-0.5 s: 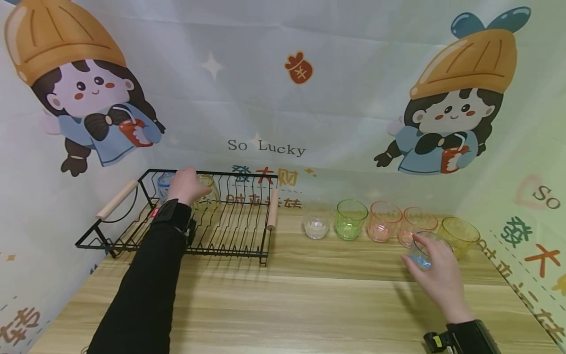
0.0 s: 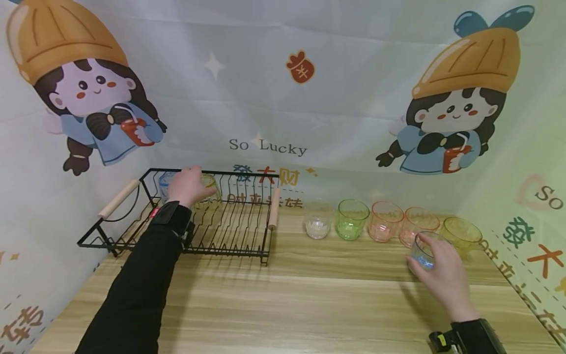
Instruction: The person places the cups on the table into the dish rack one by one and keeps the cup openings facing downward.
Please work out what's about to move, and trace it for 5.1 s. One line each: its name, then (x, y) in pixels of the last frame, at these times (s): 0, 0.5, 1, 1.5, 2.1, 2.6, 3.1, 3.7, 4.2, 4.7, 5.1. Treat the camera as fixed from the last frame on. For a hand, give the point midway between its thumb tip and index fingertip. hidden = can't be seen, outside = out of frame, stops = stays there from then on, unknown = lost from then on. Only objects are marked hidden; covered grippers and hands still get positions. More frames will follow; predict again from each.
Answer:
blue transparent cup: (430, 253) (430, 253) (430, 253) (430, 253) (430, 253) (428, 253) (420, 245) (412, 233) (398, 226) (381, 220) (373, 217)
left hand: (207, 181) (214, 179) (222, 183) (222, 182) (225, 185) (229, 189) (234, 191) (239, 192) (245, 194) (256, 196) (264, 195)
right hand: (397, 243) (399, 244) (400, 246) (399, 248) (401, 250) (401, 247) (396, 243) (386, 233) (376, 228) (362, 223) (355, 221)

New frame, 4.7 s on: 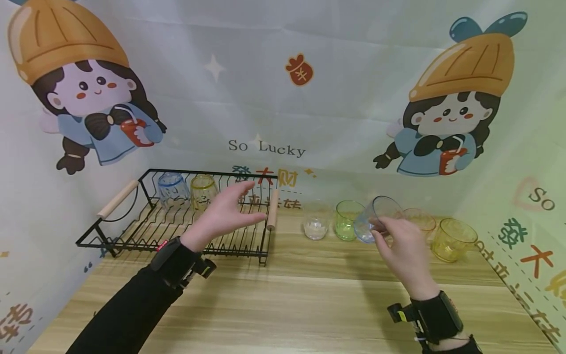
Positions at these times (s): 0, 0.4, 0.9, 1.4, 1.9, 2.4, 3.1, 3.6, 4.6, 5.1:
blue transparent cup: (378, 220) (370, 218) (360, 217) (350, 214) (342, 212) (335, 210) (325, 210) (326, 210) (323, 211) (319, 210)
left hand: (255, 196) (263, 196) (270, 198) (279, 201) (285, 205) (289, 206) (296, 208) (301, 208) (300, 207) (297, 205)
right hand: (359, 223) (353, 221) (346, 221) (339, 219) (332, 216) (328, 216) (325, 219) (327, 221) (325, 221) (331, 217)

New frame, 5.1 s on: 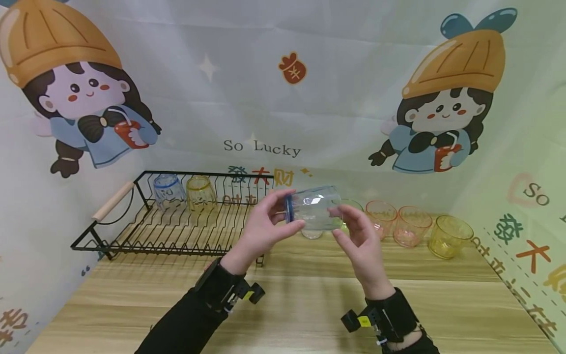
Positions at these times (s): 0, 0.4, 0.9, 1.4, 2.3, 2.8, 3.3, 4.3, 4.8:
blue transparent cup: (314, 208) (307, 206) (298, 203) (289, 201) (271, 197) (260, 194) (248, 189) (241, 185) (235, 184)
left hand: (292, 205) (286, 202) (277, 199) (269, 198) (254, 193) (245, 188) (238, 182) (230, 174) (227, 173)
right hand: (326, 215) (329, 214) (334, 214) (338, 215) (343, 217) (346, 218) (349, 219) (352, 221) (357, 225)

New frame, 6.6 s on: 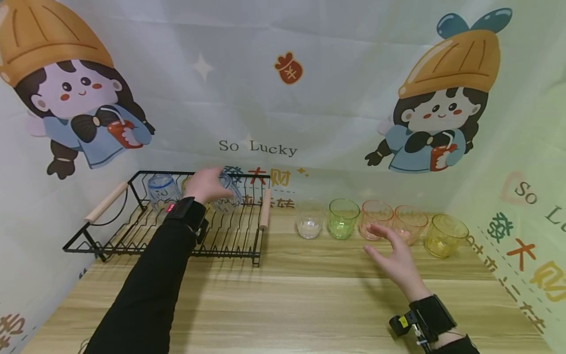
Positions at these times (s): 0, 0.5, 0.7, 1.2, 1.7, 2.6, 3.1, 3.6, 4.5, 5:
right hand: (355, 232) (356, 233) (357, 233) (359, 235) (361, 236) (363, 235) (364, 237) (366, 236) (369, 234) (374, 234)

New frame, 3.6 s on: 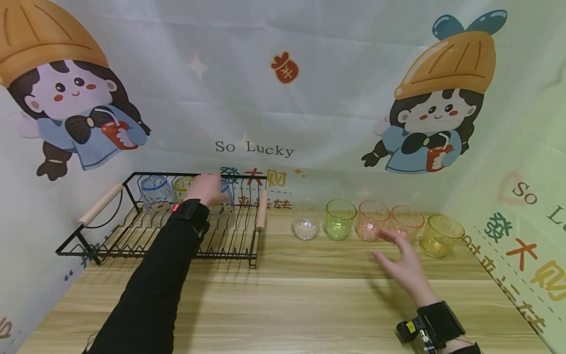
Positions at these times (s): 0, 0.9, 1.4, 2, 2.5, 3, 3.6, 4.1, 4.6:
left hand: (221, 187) (221, 179) (222, 179) (218, 181) (221, 186) (223, 190) (225, 196) (228, 201) (230, 207)
right hand: (363, 237) (365, 235) (371, 236) (379, 236) (388, 234) (402, 231) (415, 229) stops

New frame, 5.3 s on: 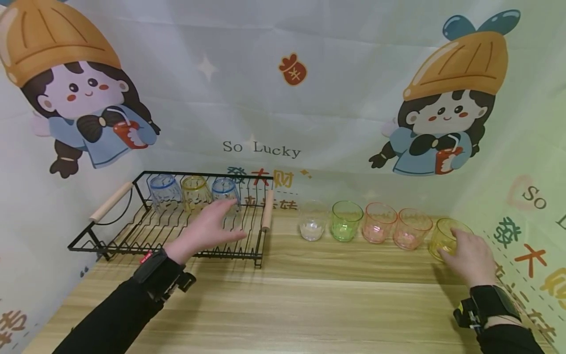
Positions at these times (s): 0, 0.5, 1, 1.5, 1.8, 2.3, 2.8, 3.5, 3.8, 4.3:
yellow transparent cup: (450, 240) (450, 240) (451, 240) (455, 243) (457, 245) (462, 243) (456, 235) (431, 222) (417, 219) (397, 215)
left hand: (239, 213) (240, 215) (241, 216) (244, 214) (245, 214) (246, 214) (248, 214) (250, 214) (253, 213) (260, 214)
right hand: (426, 236) (427, 236) (427, 240) (432, 245) (433, 245) (436, 245) (432, 240) (410, 230) (400, 228) (382, 227)

